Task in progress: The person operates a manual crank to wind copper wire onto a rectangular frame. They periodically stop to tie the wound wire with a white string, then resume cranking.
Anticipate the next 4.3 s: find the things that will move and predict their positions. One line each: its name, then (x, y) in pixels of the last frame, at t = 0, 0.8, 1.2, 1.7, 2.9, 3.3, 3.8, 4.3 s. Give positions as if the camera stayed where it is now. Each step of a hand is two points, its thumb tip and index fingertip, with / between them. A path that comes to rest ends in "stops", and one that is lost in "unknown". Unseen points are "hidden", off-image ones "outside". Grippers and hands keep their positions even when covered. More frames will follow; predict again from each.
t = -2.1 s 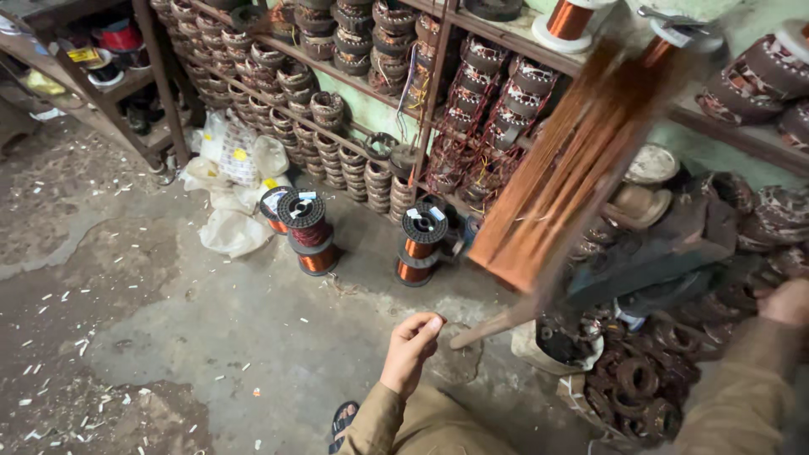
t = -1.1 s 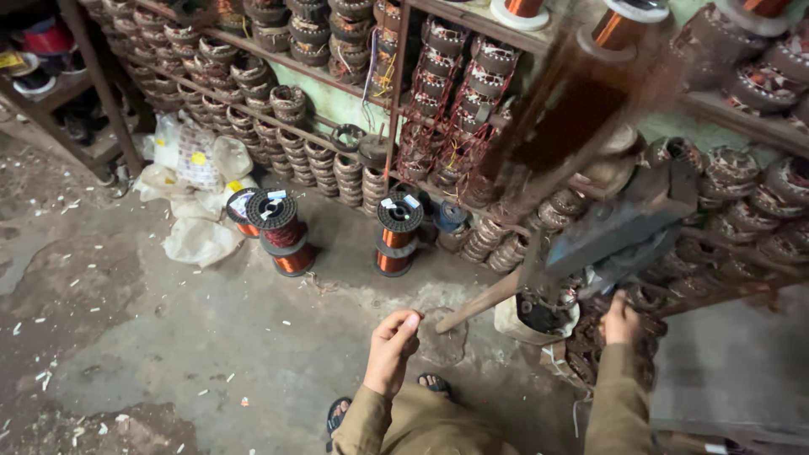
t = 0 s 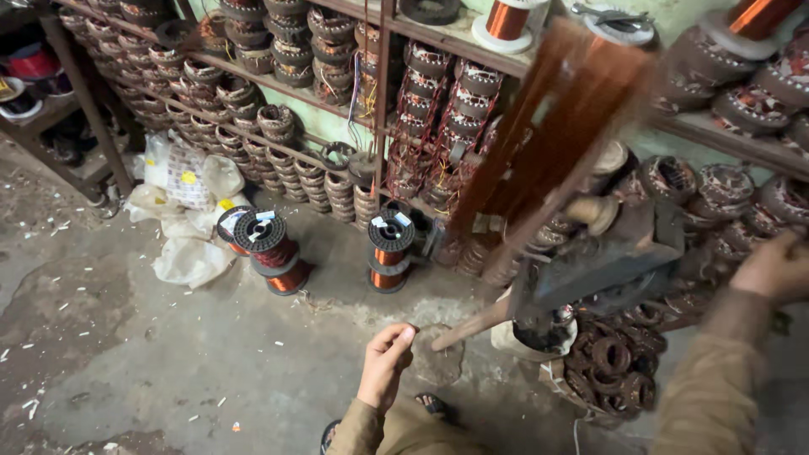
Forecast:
rectangular winding frame with copper wire coils: (550, 145) (571, 162) (527, 146) (554, 149) (549, 126) (569, 221) (526, 186) (554, 126)
metal crank handle: (777, 253) (655, 316) (604, 342) (750, 295) (609, 339) (719, 340) hidden hidden
left hand: (410, 334)/(415, 334) (402, 349)/(409, 349) (403, 351)/(410, 351) (408, 345)/(414, 344) stops
right hand: (793, 233)/(769, 240) (617, 265)/(611, 285) (615, 321)/(608, 342) (776, 282)/(752, 300) (619, 333)/(619, 345) (758, 327)/(732, 336) (719, 224)/(710, 239) (613, 272)/(607, 289)

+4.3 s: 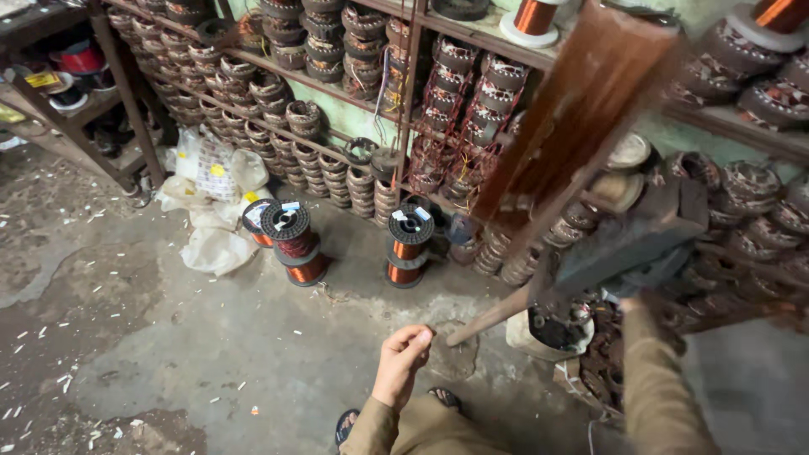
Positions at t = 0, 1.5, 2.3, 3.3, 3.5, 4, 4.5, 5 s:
rectangular winding frame with copper wire coils: (575, 126) (597, 212) (609, 187) (576, 142) (554, 170) (535, 194) (558, 146) (560, 163)
metal crank handle: hidden hidden (635, 310) (760, 342) (795, 306) (764, 234) hidden hidden
left hand: (427, 336)/(431, 336) (434, 325)/(439, 326) (430, 330)/(434, 331) (432, 317)/(437, 318) (431, 316)/(438, 317) (429, 316)/(434, 317) (427, 325)/(431, 325) (430, 322)/(435, 323)
right hand: (631, 273)/(625, 290) (713, 233)/(704, 244) (643, 306)/(639, 317) outside/(803, 343) outside (763, 209)/(754, 224) (683, 232)/(682, 243) (658, 292)/(659, 302)

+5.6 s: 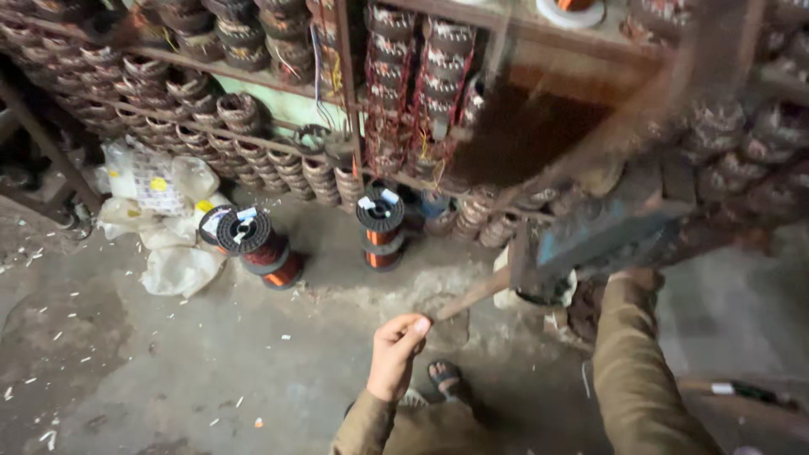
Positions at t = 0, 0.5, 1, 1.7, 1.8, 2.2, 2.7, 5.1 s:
rectangular winding frame with copper wire coils: (575, 126) (555, 89) (508, 125) (508, 125) (508, 125) (511, 118) (505, 123) hidden
metal crank handle: hidden (623, 267) (569, 293) stops
left hand: (423, 326)/(427, 324) (418, 322)/(423, 319) (424, 308)/(426, 301) (368, 242)/(361, 238) (388, 202)/(381, 190) (430, 187)/(430, 174) (446, 185)/(443, 180) unknown
right hand: (621, 251)/(625, 257) (612, 252)/(618, 257) (524, 314)/(519, 319) (438, 272)/(439, 295) (431, 274)/(435, 294) (428, 294)/(431, 304) (419, 309)/(426, 325) outside/(793, 303)

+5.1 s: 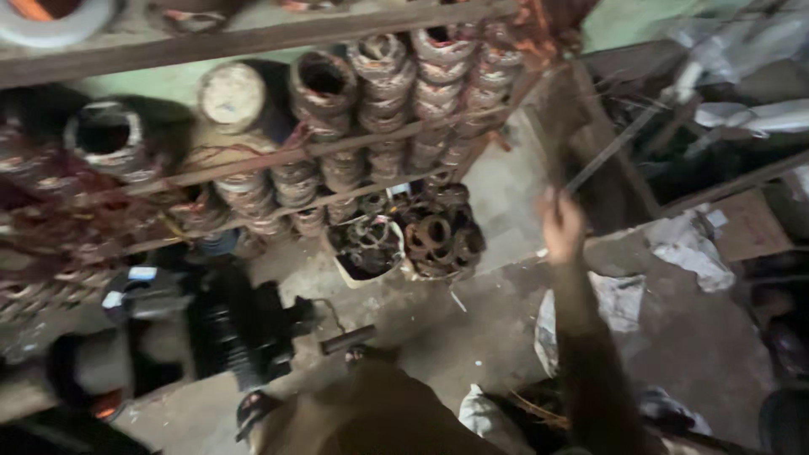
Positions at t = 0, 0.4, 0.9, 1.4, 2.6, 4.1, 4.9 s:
white string: (613, 149) (649, 210) (215, 390) (53, 345) (135, 315) (9, 363) (135, 401)
right hand: (552, 197)/(545, 212) (519, 321)/(510, 326) (211, 450)/(221, 414) outside (37, 383)/(54, 390) outside (18, 454)/outside

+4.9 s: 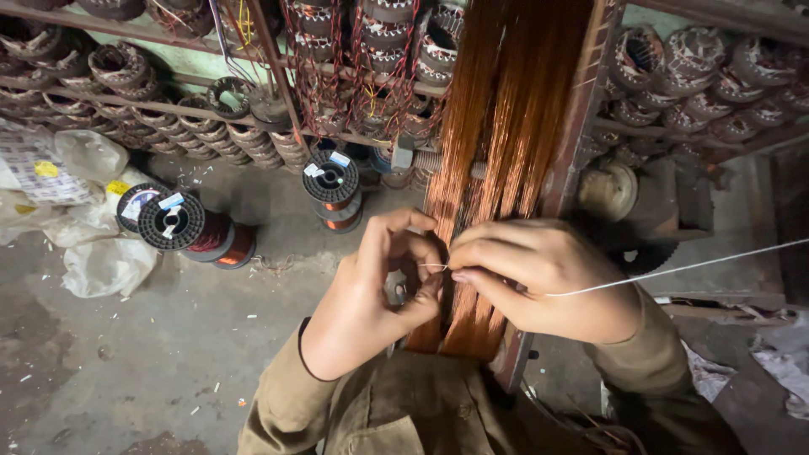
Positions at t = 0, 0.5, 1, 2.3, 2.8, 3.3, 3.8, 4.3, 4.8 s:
white string: (619, 282) (615, 282) (616, 286) (620, 306) (628, 310) (622, 272) (615, 218) (606, 247) (608, 252)
left hand: (438, 291)/(429, 222) (431, 285)/(423, 219) (434, 251)/(441, 234) (429, 250)/(439, 260) (421, 239)/(424, 248) (438, 255)/(453, 220) (445, 265)/(440, 249) (425, 267)/(425, 215) (418, 267)/(422, 210)
right hand: (464, 280)/(462, 263) (458, 265)/(465, 254) (457, 254)/(465, 244) (461, 288)/(470, 280) (504, 271)/(521, 267) (485, 258)/(502, 252) (454, 228)/(476, 222) (464, 256)/(456, 241) (453, 252)/(449, 240)

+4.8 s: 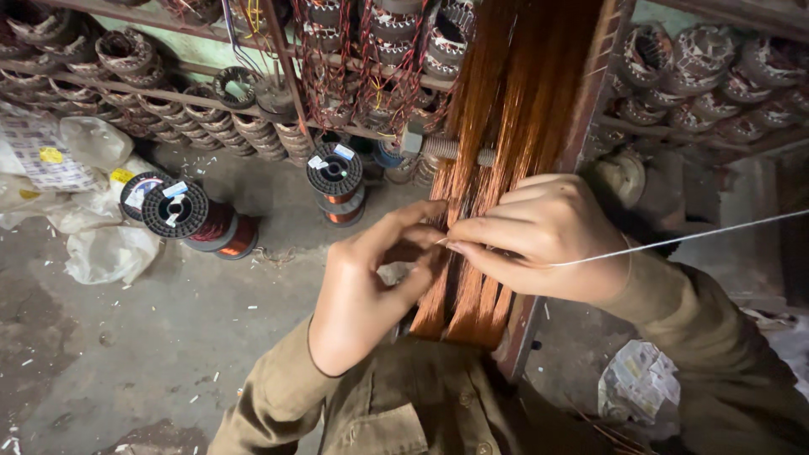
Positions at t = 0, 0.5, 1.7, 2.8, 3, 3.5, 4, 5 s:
rectangular winding frame with copper wire coils: (506, 158) (506, 158) (506, 158) (533, 147) (529, 152) (537, 141) stops
white string: (619, 253) (622, 254) (551, 237) (604, 236) (603, 237) (542, 252) (605, 218) (608, 248)
small metal cutting blade: hidden hidden hidden hidden (707, 149) (562, 211) (460, 224) (439, 248)
left hand: (428, 262)/(434, 205) (433, 242)/(444, 224) (432, 231)/(425, 222) (433, 224)/(424, 220) (428, 228)/(421, 220) (439, 221)/(432, 217) (428, 245)/(437, 252) (423, 277)/(416, 274)
right hand: (463, 248)/(459, 236) (463, 239)/(463, 228) (576, 289)/(580, 265) (706, 154)/(719, 133) (732, 156)/(757, 135) (589, 232)/(606, 226) (484, 237)/(492, 228) (470, 262)/(464, 251)

